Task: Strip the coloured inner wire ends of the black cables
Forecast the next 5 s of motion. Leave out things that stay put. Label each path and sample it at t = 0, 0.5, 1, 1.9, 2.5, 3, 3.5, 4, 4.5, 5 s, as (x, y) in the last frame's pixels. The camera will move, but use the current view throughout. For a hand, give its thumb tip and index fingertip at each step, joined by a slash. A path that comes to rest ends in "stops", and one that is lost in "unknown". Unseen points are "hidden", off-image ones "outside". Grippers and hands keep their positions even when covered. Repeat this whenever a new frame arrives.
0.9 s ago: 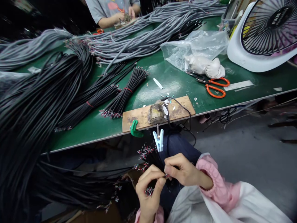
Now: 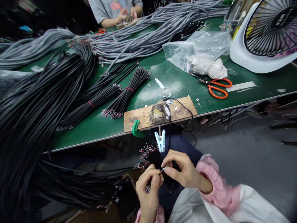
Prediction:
right hand: (164, 170)/(160, 169) (164, 169)/(164, 173) (163, 172)/(160, 170) (166, 170)/(162, 172) (165, 169)/(164, 169) (166, 163)/(162, 164) (161, 169)/(157, 170) (164, 169)/(157, 167) (165, 169)/(158, 168) (162, 168)/(156, 169)

